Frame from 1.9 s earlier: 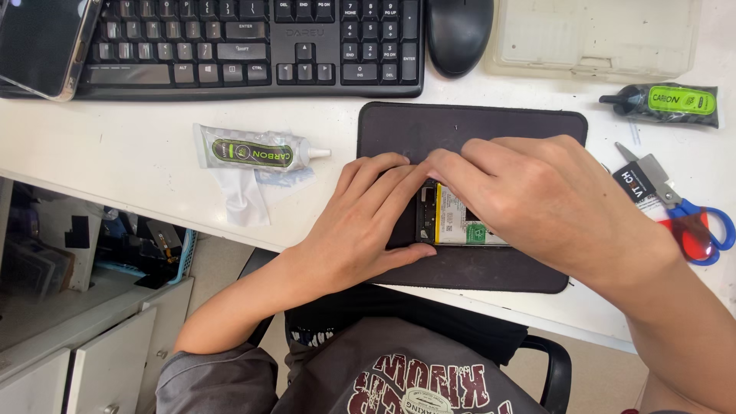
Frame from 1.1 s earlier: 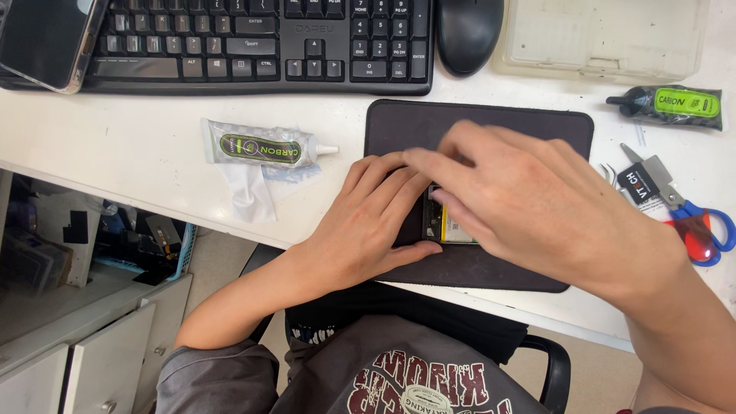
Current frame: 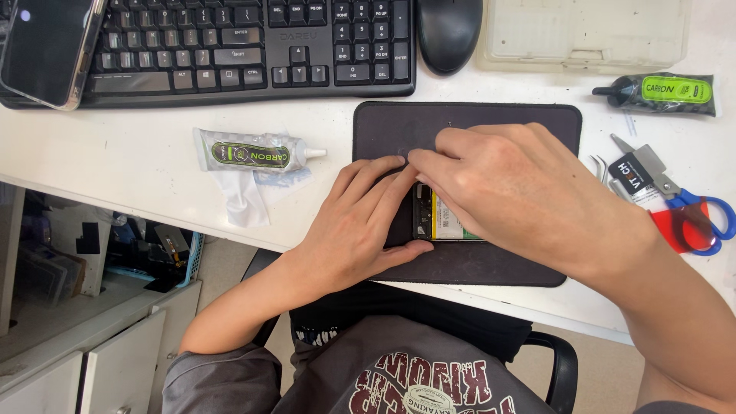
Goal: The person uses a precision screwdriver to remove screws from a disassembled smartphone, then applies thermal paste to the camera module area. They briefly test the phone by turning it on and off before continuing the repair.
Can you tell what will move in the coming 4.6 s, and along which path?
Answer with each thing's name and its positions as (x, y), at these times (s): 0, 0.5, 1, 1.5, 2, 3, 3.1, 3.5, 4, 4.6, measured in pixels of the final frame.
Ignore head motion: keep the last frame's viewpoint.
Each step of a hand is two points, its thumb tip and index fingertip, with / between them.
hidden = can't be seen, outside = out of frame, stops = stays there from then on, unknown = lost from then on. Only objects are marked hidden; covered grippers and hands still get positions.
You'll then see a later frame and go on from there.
gold precision screwdriver: hidden hidden (441, 168) (528, 96) (517, 92) (497, 135) (492, 142) (482, 146) stops
left hand: (426, 251)/(410, 166) (425, 248)/(411, 160) (425, 248)/(416, 155) (425, 248)/(427, 164) (429, 245)/(428, 164) (424, 247)/(414, 158) (423, 247)/(414, 161) (426, 248)/(412, 172) stops
right hand: (442, 180)/(424, 158) (431, 186)/(405, 139) (437, 187)/(423, 131) (527, 87)/(573, 36) (515, 84)/(552, 39) (498, 130)/(529, 79) (491, 138)/(520, 85) (479, 142)/(502, 82) (475, 144)/(498, 85) (475, 144)/(496, 86)

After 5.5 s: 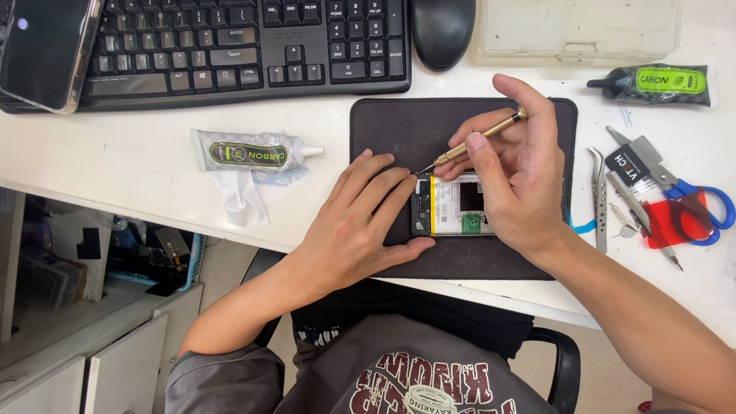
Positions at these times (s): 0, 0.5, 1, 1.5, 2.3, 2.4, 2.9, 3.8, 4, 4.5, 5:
gold precision screwdriver: (475, 141) (471, 140) (474, 143) (471, 144) hidden hidden hidden hidden hidden (542, 95) (520, 97)
left hand: (425, 243)/(412, 179) (425, 242)/(413, 183) (424, 244)/(412, 185) (424, 243)/(412, 185) (422, 244)/(397, 165) (418, 247)/(399, 166) (421, 245)/(396, 167) (420, 244)/(394, 168) (420, 243)/(393, 167) (417, 244)/(410, 166) (420, 245)/(413, 167)
right hand: (475, 137)/(495, 85) (472, 135)/(489, 81) (475, 138)/(490, 82) (473, 139)/(488, 84) (441, 191)/(407, 172) (451, 188)/(425, 178) (411, 177)/(418, 151) (429, 181)/(403, 164) (414, 188)/(383, 149) (531, 96)/(589, 31) (511, 94)/(556, 32)

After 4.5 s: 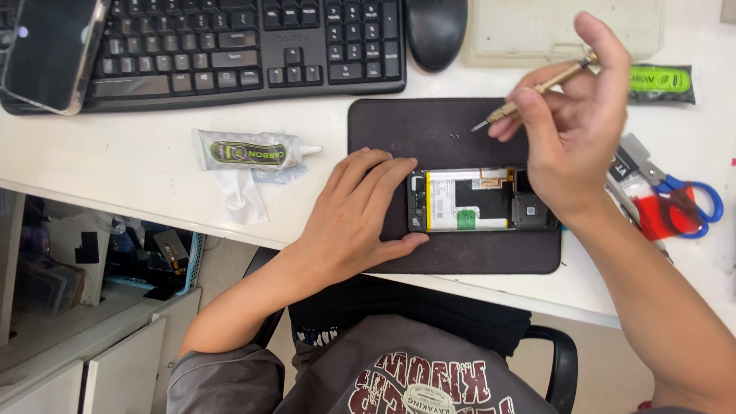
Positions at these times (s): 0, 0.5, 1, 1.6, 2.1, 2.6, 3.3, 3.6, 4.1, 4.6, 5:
gold precision screwdriver: (535, 91) (514, 93) (513, 96) (515, 101) (516, 104) (509, 115) (478, 146) (471, 139) (464, 145) (458, 148) (459, 149)
left hand: (416, 238)/(408, 160) (418, 239)/(411, 161) (418, 238)/(410, 160) (477, 246)/(456, 145) (474, 241)/(458, 149) (463, 258)/(444, 161) (404, 227)/(401, 188) (411, 234)/(404, 193) (418, 249)/(417, 200) (428, 257)/(415, 190) (407, 233)/(389, 194)
right hand: (524, 91)/(578, 28) (505, 91)/(547, 29) (506, 95)/(546, 39) (505, 98)/(544, 42) (507, 100)/(543, 45) (499, 111)/(537, 56) (468, 145)/(497, 92) (461, 138)/(488, 88) (451, 146)/(472, 91) (451, 146)/(468, 91) (458, 143)/(471, 89)

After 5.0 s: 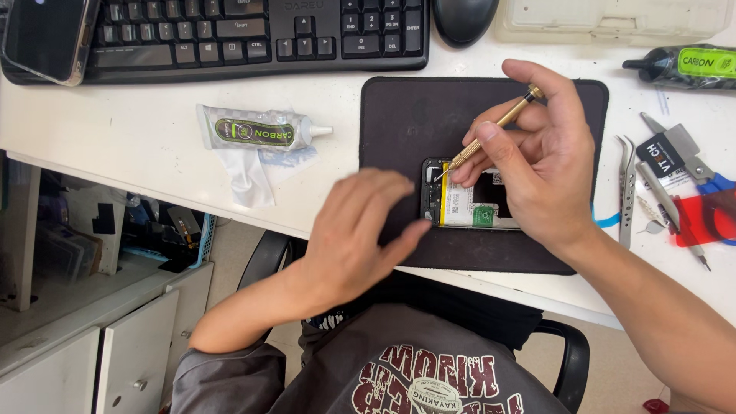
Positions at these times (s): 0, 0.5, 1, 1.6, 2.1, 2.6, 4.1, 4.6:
gold precision screwdriver: (489, 135) (487, 138) (489, 138) (492, 160) (471, 171) hidden hidden (589, 92)
left hand: (425, 223)/(408, 180) (438, 188)/(432, 177) (436, 188)/(429, 184) (437, 211)/(432, 176) (432, 218)/(431, 179) (431, 217)/(426, 174) (428, 234)/(427, 148) (450, 247)/(454, 137)
right hand: (488, 128)/(508, 67) (487, 133)/(505, 75) (486, 134)/(508, 76) (476, 158)/(513, 105) (457, 171)/(483, 129) (434, 187)/(424, 162) (451, 196)/(425, 167) (577, 86)/(649, 22)

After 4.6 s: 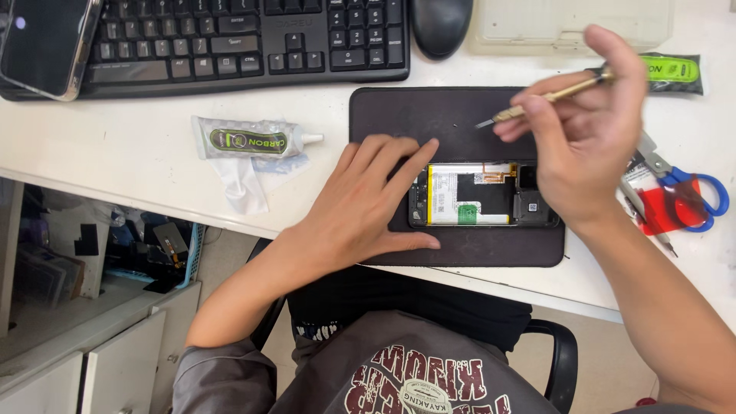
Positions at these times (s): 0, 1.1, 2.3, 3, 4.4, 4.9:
gold precision screwdriver: (545, 99) (517, 124) (503, 141) (500, 149) (445, 203) hidden
left hand: (433, 247)/(429, 143) (445, 176)/(439, 147) (437, 175)/(432, 167) (440, 186)/(434, 167) (408, 235)/(407, 194) (411, 239)/(410, 172)
right hand: (534, 94)/(588, 37) (513, 119)/(550, 57) (495, 140)/(528, 87) (488, 150)/(522, 93) (425, 218)/(394, 200) (411, 209)/(394, 170)

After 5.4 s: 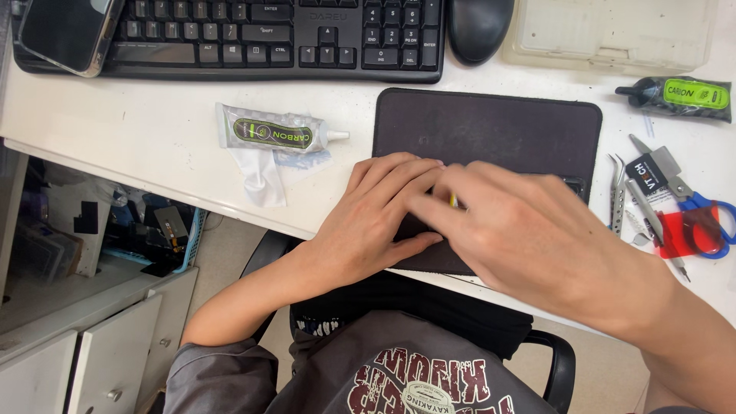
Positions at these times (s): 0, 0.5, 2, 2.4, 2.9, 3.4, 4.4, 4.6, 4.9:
gold precision screwdriver: hidden hidden (697, 90) (515, 173) (506, 171) (507, 174) (438, 230) (445, 230) (454, 230)
left hand: (431, 240)/(439, 170) (428, 240)/(436, 171) (450, 220)/(457, 173) (449, 209)/(444, 196) (443, 205)/(441, 197) (439, 203)/(437, 196) (416, 246)/(429, 173) (414, 248)/(431, 177) (418, 243)/(429, 181)
right hand: (457, 222)/(424, 196) (453, 214)/(436, 197) (698, 75)/outside (519, 165)/(544, 114) (509, 164)/(530, 116) (504, 170)/(533, 120) (435, 242)/(448, 221) (435, 253)/(422, 235) (453, 244)/(425, 219)

